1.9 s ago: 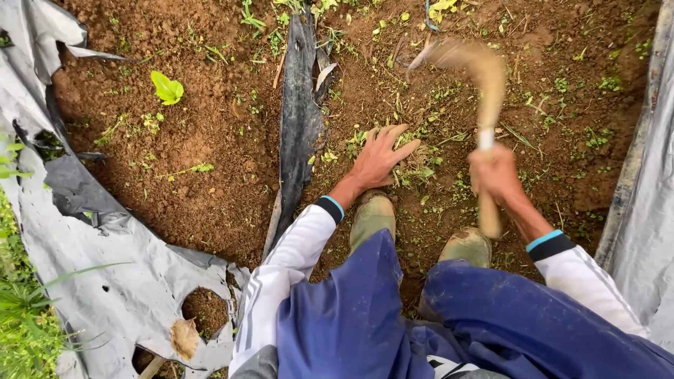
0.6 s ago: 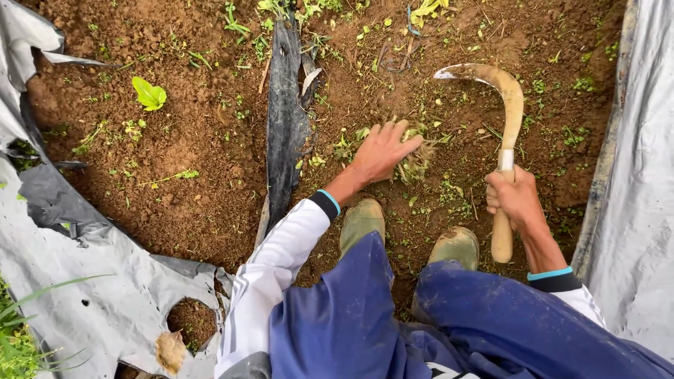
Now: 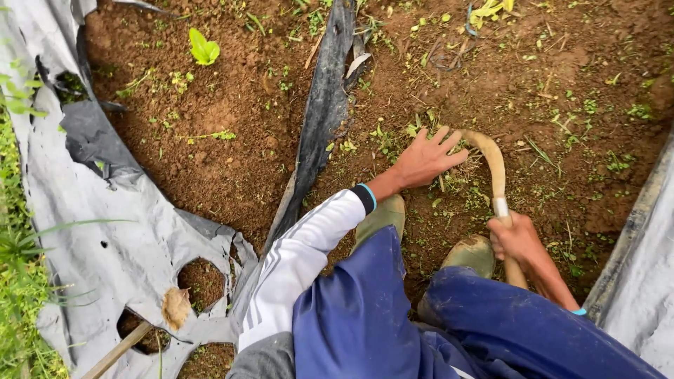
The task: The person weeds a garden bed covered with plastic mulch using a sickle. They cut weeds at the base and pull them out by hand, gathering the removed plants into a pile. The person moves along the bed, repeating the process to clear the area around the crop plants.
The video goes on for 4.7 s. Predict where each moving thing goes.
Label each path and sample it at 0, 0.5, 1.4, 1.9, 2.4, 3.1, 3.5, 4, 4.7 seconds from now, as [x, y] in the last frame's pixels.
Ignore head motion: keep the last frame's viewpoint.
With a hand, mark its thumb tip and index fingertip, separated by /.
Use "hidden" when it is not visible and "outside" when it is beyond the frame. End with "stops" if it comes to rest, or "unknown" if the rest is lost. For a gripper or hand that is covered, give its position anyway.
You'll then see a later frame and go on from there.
curved sickle with wooden handle: [498, 187] [536, 134] [530, 125] [593, 20] outside outside outside outside outside
bunch of cut green weeds: [448, 163] [410, 171] [489, 94] outside outside outside outside outside outside
left hand: [437, 154]/[469, 149] [393, 176]/[420, 145] [473, 91]/[497, 78] outside outside outside outside [453, 20]/outside [420, 0]/outside
right hand: [491, 224]/[490, 226] [506, 173]/[507, 173] [518, 161]/[513, 166] [566, 69]/[569, 70] [592, 30]/[596, 31] outside [547, 4]/[551, 6] outside outside

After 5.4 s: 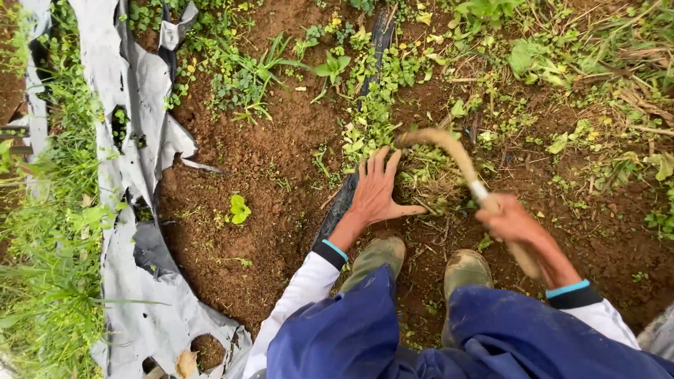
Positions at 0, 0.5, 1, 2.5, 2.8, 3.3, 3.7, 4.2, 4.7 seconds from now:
curved sickle with wooden handle: [471, 177] [489, 131] [496, 128] [499, 126] [510, 158] [524, 136] [497, 139] [433, 137] [444, 136]
bunch of cut green weeds: [430, 181] [431, 182] [431, 182] [431, 182] [429, 182] [363, 199] stops
left hand: [425, 214]/[400, 151] [388, 171]/[359, 142] [421, 208]/[424, 183] [390, 203]/[379, 175] [396, 206]/[407, 170] [391, 176]/[404, 160] [393, 171]/[399, 173] [315, 167]/[317, 156] [331, 181]/[333, 177]
right hand: [480, 216]/[482, 217] [478, 177]/[478, 177] [479, 175]/[482, 175] [484, 175]/[488, 171] [508, 204]/[510, 200] [506, 188]/[509, 187] [488, 191]/[490, 187] [443, 183]/[445, 180] [450, 186]/[452, 183]

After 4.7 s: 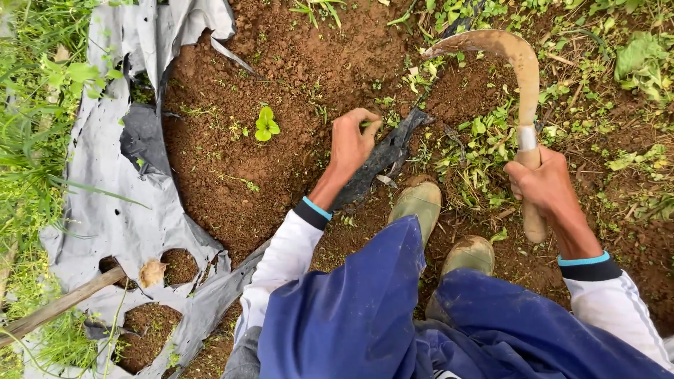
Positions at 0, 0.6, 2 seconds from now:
curved sickle with wooden handle: [528, 114] [499, 125] [420, 130]
left hand: [378, 125]/[382, 122] [379, 128]/[374, 126] [346, 125]/[348, 114]
right hand: [509, 170]/[514, 168] [480, 177]/[480, 174] [434, 174]/[438, 173]

